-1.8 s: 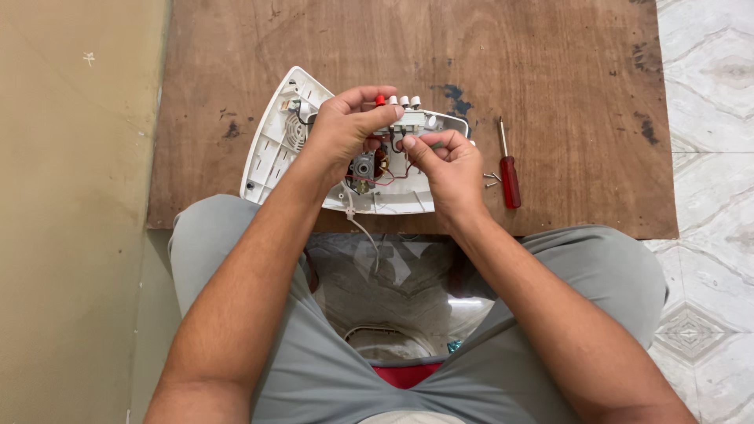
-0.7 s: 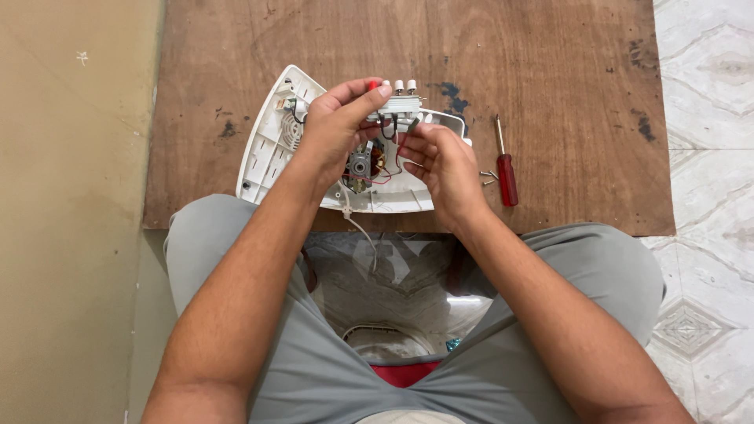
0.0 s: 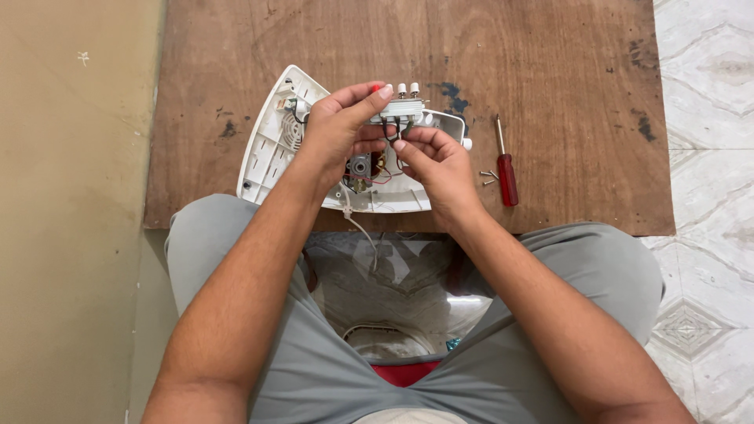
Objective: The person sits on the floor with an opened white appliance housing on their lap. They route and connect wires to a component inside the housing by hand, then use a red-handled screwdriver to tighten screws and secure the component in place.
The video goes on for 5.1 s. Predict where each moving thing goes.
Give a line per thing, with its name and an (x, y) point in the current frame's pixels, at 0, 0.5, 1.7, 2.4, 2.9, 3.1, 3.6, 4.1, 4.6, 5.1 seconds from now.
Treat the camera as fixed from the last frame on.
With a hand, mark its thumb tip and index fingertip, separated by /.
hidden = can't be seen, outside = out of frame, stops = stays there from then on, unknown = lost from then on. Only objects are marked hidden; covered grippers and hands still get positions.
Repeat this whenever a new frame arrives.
push-button switch block: (397, 106) (401, 109) (387, 102) (387, 111) (388, 121) (392, 117) (392, 125) (396, 125) stops
left hand: (385, 92)/(388, 89) (390, 94)/(392, 91) (376, 87)/(377, 82) (376, 98)/(379, 86) (380, 113)/(390, 114) (400, 122)/(396, 130) (397, 117)/(393, 126) (401, 118)/(398, 127) stops

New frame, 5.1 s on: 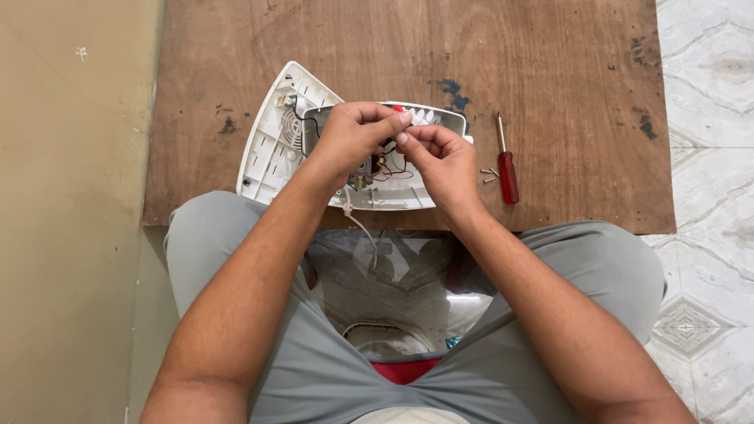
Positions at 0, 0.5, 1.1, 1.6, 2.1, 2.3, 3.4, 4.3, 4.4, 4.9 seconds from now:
push-button switch block: (401, 120) (394, 116) (388, 110) (388, 117) (395, 126) (397, 126) (390, 117) (381, 115) stops
left hand: (405, 116)/(403, 124) (389, 107)/(390, 90) (369, 105)/(374, 82) (363, 113)/(386, 106) (400, 120)/(399, 123) (403, 124)/(401, 126) (387, 117)/(388, 102) (393, 124)/(368, 110) (391, 122)/(368, 105) (389, 130)/(380, 107)

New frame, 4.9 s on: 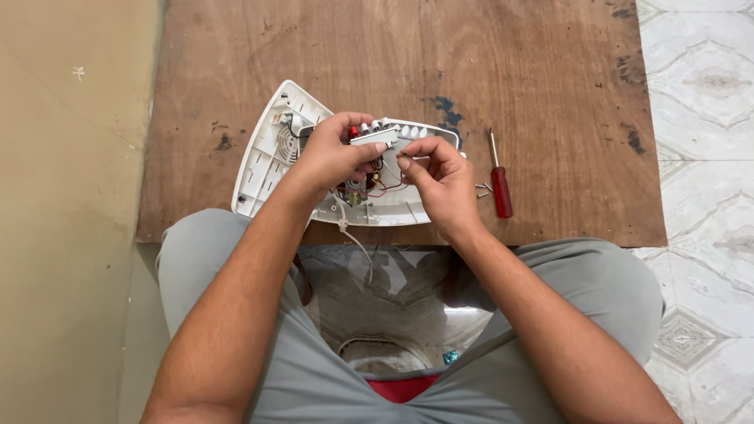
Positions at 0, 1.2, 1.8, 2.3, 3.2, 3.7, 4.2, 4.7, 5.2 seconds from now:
push-button switch block: (375, 137) (376, 134) (383, 136) (385, 136) stops
left hand: (383, 146)/(374, 124) (387, 143)/(377, 125) (390, 148)/(382, 121) (392, 151)/(387, 117) (390, 152)/(386, 118) (393, 134)/(389, 118) (397, 137)/(389, 120) (397, 133)/(390, 120) (391, 129)/(386, 116)
right hand: (402, 160)/(406, 155) (419, 155)/(406, 151) (402, 168)/(402, 163) (401, 168)/(401, 163) (400, 166)/(399, 163) (402, 165)/(400, 161) (408, 163)/(430, 155) (413, 156)/(435, 152) (407, 157)/(402, 159)

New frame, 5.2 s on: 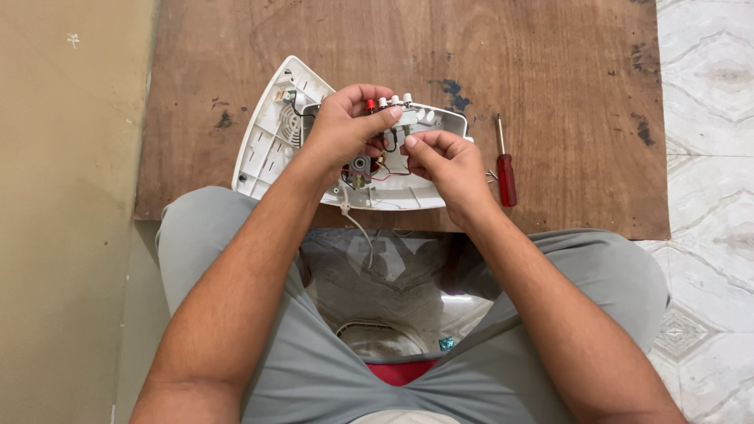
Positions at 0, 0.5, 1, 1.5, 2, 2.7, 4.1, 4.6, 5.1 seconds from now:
push-button switch block: (392, 113) (391, 113) (393, 115) (396, 118) (400, 124) (405, 119) (402, 121) (415, 123) (413, 122)
red wire with dark connector: (408, 170) (406, 167) (409, 167) (411, 167) (413, 167) (414, 172) (425, 176) stops
left hand: (397, 111)/(392, 98) (396, 108)/(391, 98) (400, 110)/(393, 105) (401, 110)/(395, 108) (393, 112)/(401, 110) (399, 111)/(402, 102) (386, 107)/(397, 97) (398, 133)/(409, 108) (400, 126)/(407, 101)
right hand: (412, 141)/(407, 143) (412, 142)/(407, 144) (416, 138)/(410, 144) (418, 136)/(412, 140) (432, 127)/(434, 133) (406, 150)/(408, 157) (426, 129)/(421, 120) (428, 137)/(433, 111) (440, 114)/(430, 116)

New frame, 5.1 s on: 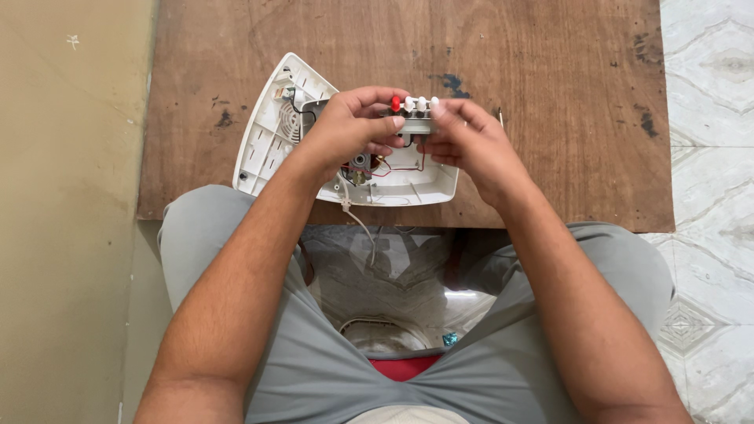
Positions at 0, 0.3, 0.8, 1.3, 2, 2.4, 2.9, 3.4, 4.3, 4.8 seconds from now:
push-button switch block: (413, 118) (417, 126) (417, 129) (423, 132) (425, 138) (423, 138) (424, 138) (424, 139) (421, 139) (422, 126)
left hand: (400, 122)/(407, 96) (401, 102)/(415, 108) (402, 101)/(407, 123) (409, 109)/(406, 139) (415, 109)/(409, 141) (412, 113)/(406, 140) (410, 109)/(404, 140) (412, 110)/(406, 139) (413, 113)/(405, 138) (403, 93)/(404, 130)
right hand: (440, 109)/(430, 111) (446, 103)/(434, 117) (443, 112)/(429, 115) (448, 111)/(430, 123) (439, 119)/(429, 124) (438, 121)/(427, 126) (437, 119)/(418, 130) (438, 115)/(416, 127) (429, 120)/(425, 125) (451, 104)/(417, 118)

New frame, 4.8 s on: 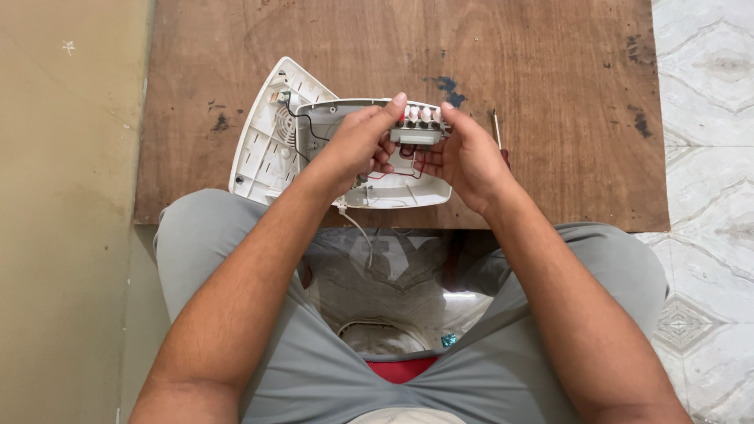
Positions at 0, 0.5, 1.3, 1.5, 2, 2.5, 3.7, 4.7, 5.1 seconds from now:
push-button switch block: (417, 128) (409, 123) (406, 127) (407, 127) (407, 128) (399, 119) (378, 102) (372, 102) (385, 115)
red wire with dark connector: (417, 175) (417, 175) (417, 175) (417, 175) (417, 175) (417, 175) (401, 153) (393, 154) (390, 154)
left hand: (399, 96)/(400, 132) (391, 89)/(383, 135) (389, 91)/(384, 144) (384, 88)/(385, 142) (387, 111)/(383, 116) (395, 108)/(374, 120) (372, 94)/(377, 88) (357, 98)/(380, 94) (395, 118)/(392, 124)
right hand: (446, 106)/(412, 121) (423, 128)/(416, 127) (431, 117)/(415, 133) (431, 118)/(416, 134) (438, 123)/(421, 137) (431, 126)/(419, 114) (403, 162)/(390, 157) (398, 146)/(396, 139) (394, 147)/(391, 139)

